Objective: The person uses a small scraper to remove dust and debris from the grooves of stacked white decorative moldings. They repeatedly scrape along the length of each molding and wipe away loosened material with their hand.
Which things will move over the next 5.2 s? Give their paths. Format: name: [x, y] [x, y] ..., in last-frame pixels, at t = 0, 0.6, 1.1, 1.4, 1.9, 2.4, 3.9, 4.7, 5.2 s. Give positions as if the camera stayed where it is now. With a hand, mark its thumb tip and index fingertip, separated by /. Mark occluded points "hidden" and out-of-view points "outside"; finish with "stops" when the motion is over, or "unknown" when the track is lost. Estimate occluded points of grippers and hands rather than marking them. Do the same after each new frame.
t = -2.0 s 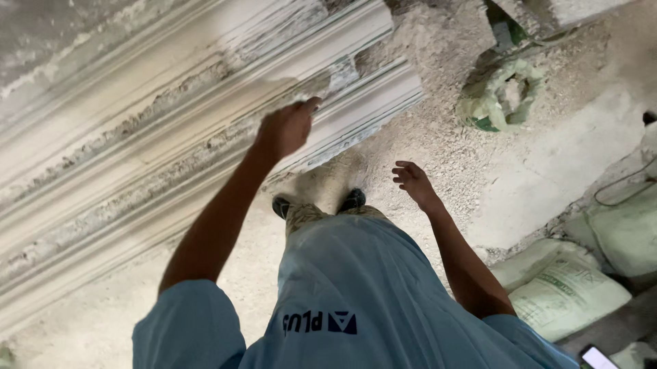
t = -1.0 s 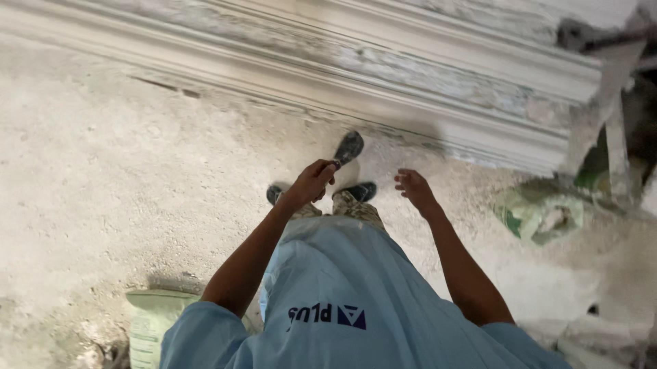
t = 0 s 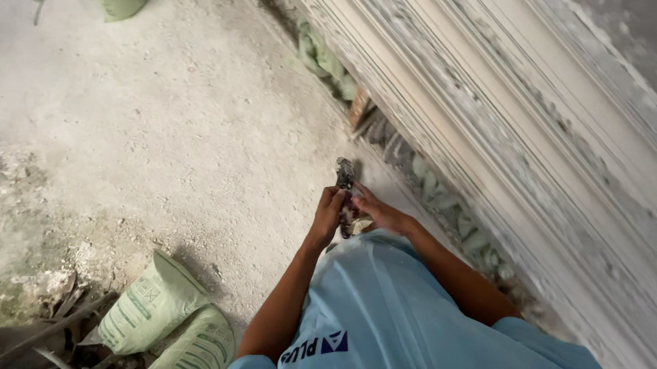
small metal scraper with purple handle: [346, 181] [319, 33] outside outside outside outside [150, 9] outside outside
left hand: [341, 191]/[345, 191] [292, 45]/[298, 50] outside outside outside outside [158, 8]/[156, 14] outside outside
right hand: [357, 197]/[355, 184] [324, 46]/[323, 32] outside outside outside outside outside [306, 44]/[340, 73] [296, 44]/[329, 72]

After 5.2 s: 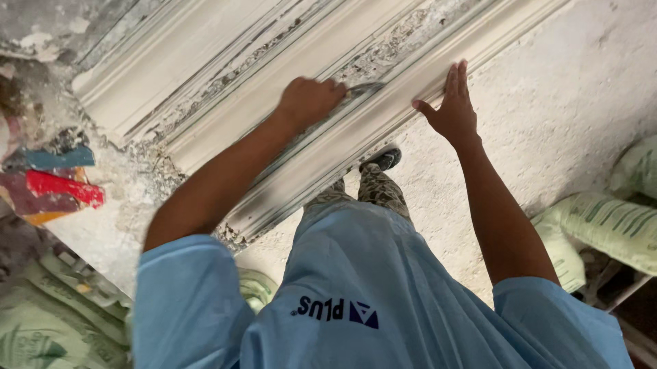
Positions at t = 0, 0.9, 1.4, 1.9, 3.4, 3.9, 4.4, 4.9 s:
small metal scraper with purple handle: [352, 91] [380, 67] outside outside outside outside outside outside
left hand: [338, 99]/[339, 91] [357, 83]/[366, 63] [415, 2]/outside outside outside outside outside outside
right hand: [414, 106]/[457, 66] [453, 118]/[471, 93] [516, 19]/outside [515, 18]/outside outside outside outside outside

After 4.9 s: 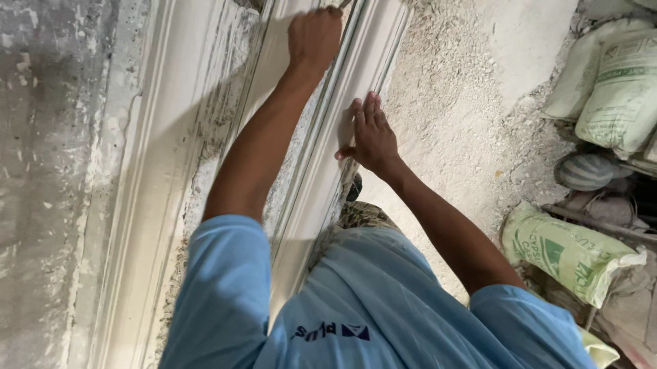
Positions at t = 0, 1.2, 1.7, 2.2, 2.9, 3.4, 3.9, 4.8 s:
small metal scraper with purple handle: [342, 6] outside outside outside outside outside outside outside
left hand: [333, 12]/[334, 12] outside outside outside outside outside outside outside
right hand: [335, 159]/[360, 93] [247, 359]/[255, 339] outside outside outside outside outside outside

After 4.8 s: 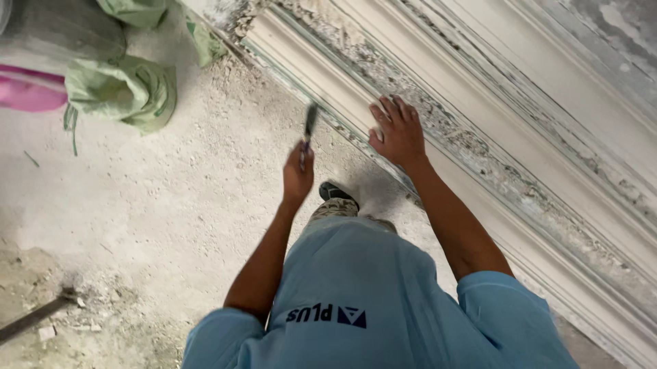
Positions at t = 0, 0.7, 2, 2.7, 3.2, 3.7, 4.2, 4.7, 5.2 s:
small metal scraper with purple handle: [308, 131] [344, 139] [436, 216] [505, 268] [502, 263] [575, 335] [552, 326] [610, 359] outside
left hand: [313, 145]/[303, 130] [323, 147]/[335, 146] [419, 218]/[436, 218] [487, 268]/[498, 267] [482, 263]/[490, 260] [553, 339]/[562, 339] [529, 333]/[544, 329] [595, 366]/[604, 362] outside
right hand: [372, 129]/[373, 106] [458, 247]/[477, 232] [422, 293]/[430, 290] [463, 341]/[471, 336] outside outside outside outside outside

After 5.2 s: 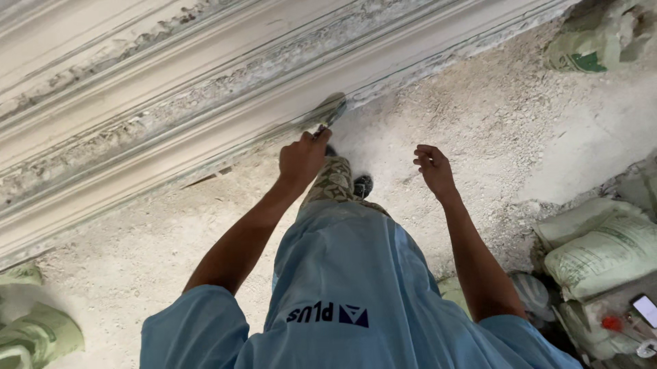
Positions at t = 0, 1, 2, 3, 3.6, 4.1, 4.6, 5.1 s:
small metal scraper with purple handle: [328, 120] [349, 111] [319, 127] [434, 74] [333, 104] [368, 88] [423, 58] [430, 48]
left hand: [322, 142]/[331, 126] [340, 130]/[345, 122] [308, 149]/[319, 129] [429, 87]/[432, 74] [323, 129]/[330, 110] [366, 108]/[373, 96] [412, 82]/[420, 71] [418, 60]/[426, 57]
right hand: [416, 146]/[413, 139] [565, 0]/[552, 6] outside [497, 72]/[492, 69] [493, 69]/[487, 67] [524, 48]/[517, 44] [556, 36]/[546, 35] outside

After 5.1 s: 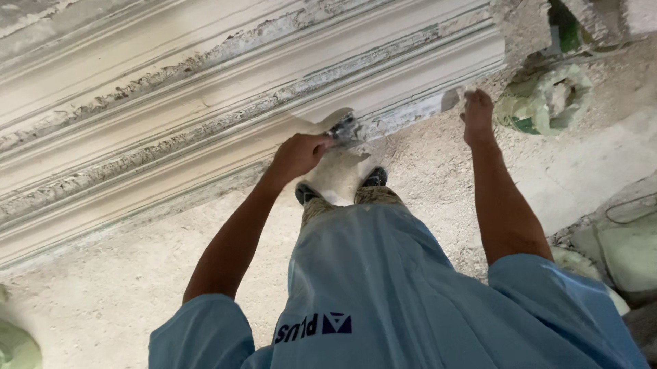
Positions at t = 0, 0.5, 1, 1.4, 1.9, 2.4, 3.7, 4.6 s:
small metal scraper with purple handle: [339, 131] [357, 131] [343, 141] [360, 148] [444, 112] [457, 105] [236, 217] [59, 292]
left hand: [328, 141]/[337, 138] [334, 139]/[338, 141] [337, 158]/[343, 150] [374, 149]/[382, 139] [439, 130]/[449, 114] [460, 125]/[467, 108] [253, 225]/[240, 220] [53, 295]/[43, 292]
right hand: [468, 76]/[470, 70] [457, 67]/[456, 70] [458, 72]/[456, 73] [473, 89]/[464, 88] [481, 112]/[454, 109] [505, 123]/[488, 119] [320, 181]/[330, 181] [77, 292]/[58, 282]

